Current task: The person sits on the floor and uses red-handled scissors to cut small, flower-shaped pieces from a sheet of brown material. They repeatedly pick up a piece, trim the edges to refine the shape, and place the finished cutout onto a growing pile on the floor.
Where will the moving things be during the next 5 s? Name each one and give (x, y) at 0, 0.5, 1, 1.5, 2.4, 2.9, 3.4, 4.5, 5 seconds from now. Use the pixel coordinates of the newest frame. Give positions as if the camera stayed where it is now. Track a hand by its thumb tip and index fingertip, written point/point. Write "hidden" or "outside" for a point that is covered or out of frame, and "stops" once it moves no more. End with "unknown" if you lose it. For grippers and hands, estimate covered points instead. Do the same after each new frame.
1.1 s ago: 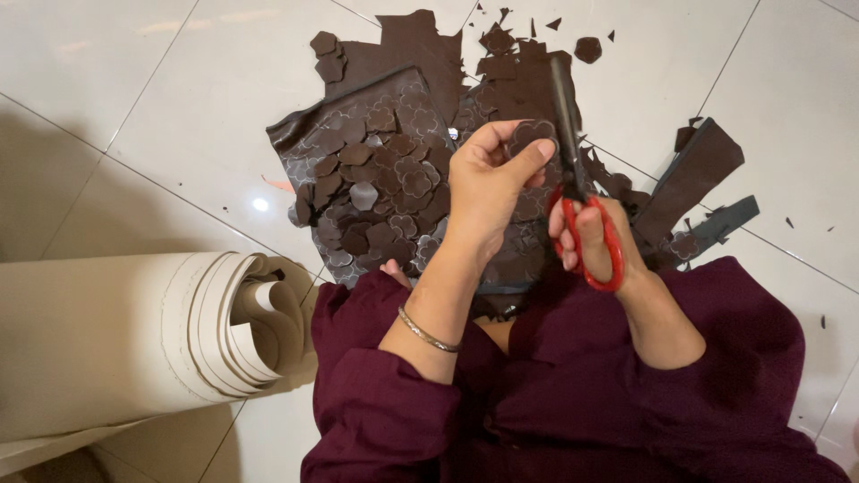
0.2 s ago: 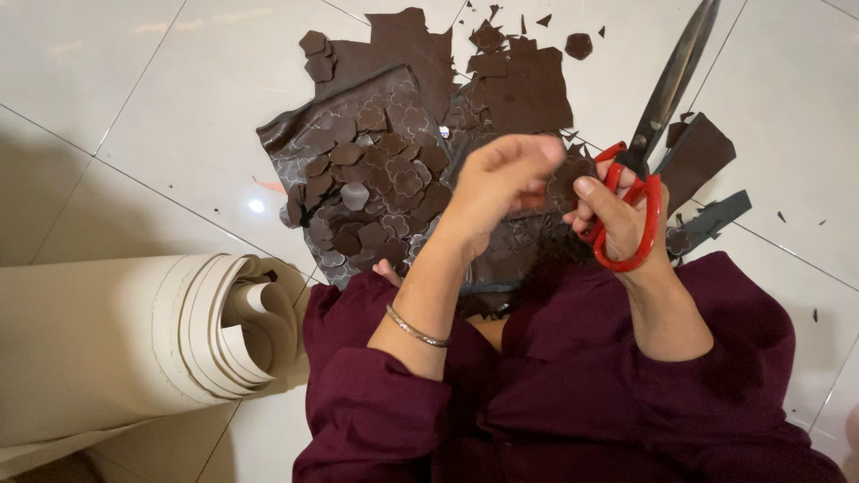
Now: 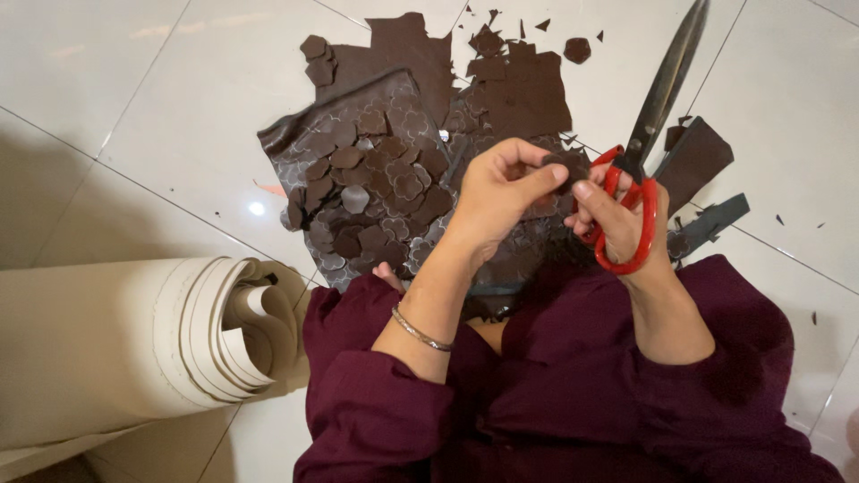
red-handled scissors: (632, 158) (592, 198) (588, 207) (591, 214) (608, 169) (628, 156) (601, 156) (614, 149) (553, 179)
brown flower cutout: (566, 170) (541, 159) (536, 165) (533, 165) (425, 166) (388, 167) stops
left hand: (559, 168)/(553, 163) (537, 157)/(538, 134) (543, 167)/(539, 147) (543, 165)/(541, 147) (429, 180)/(435, 174) (509, 178)/(492, 130) (491, 151)/(491, 153) (506, 141)/(507, 134) (511, 131)/(507, 114)
right hand: (583, 182)/(578, 189) (604, 237)/(557, 217) (609, 251)/(551, 232) (631, 253)/(580, 257) (616, 186)/(579, 208) (635, 168)/(596, 193) (594, 166)/(572, 191) (595, 165)/(573, 165) (544, 199)/(526, 206)

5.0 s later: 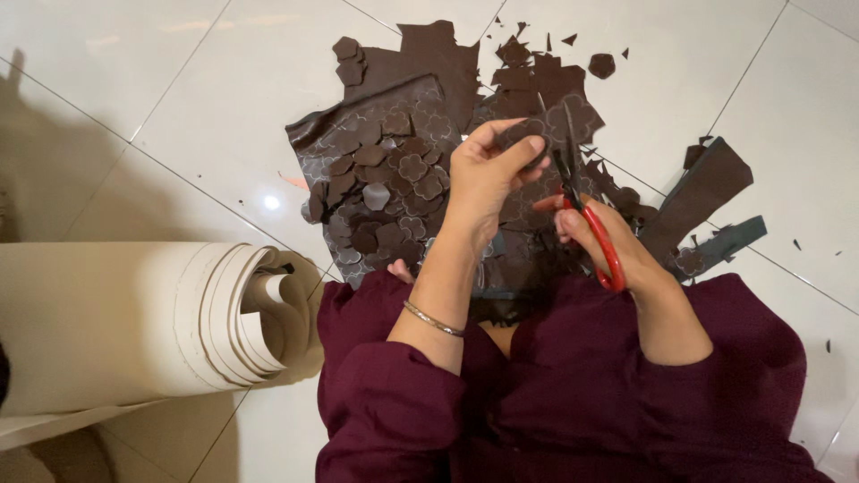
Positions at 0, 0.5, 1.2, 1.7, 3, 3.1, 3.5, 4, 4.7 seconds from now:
red-handled scissors: (572, 190) (580, 199) (581, 198) (582, 197) (570, 205) (570, 204) (552, 196) (582, 191) (584, 192)
brown piece with flower outline: (540, 131) (543, 146) (542, 146) (541, 145) (538, 141) (540, 143) (520, 137) (511, 122) (531, 132)
left hand: (535, 140)/(532, 124) (550, 152)/(544, 135) (552, 147)/(546, 128) (552, 147)/(545, 128) (552, 148)/(551, 134) (555, 151)/(554, 135) (536, 139)/(533, 122) (530, 131)/(523, 131) (546, 140)/(541, 142)
right hand: (562, 209)/(543, 215) (579, 217)/(558, 230) (590, 218)/(574, 241) (582, 211)/(577, 243) (551, 235)/(549, 246) (558, 246)/(545, 248) (549, 228)/(547, 205) (585, 227)/(565, 204) (597, 231)/(563, 212)

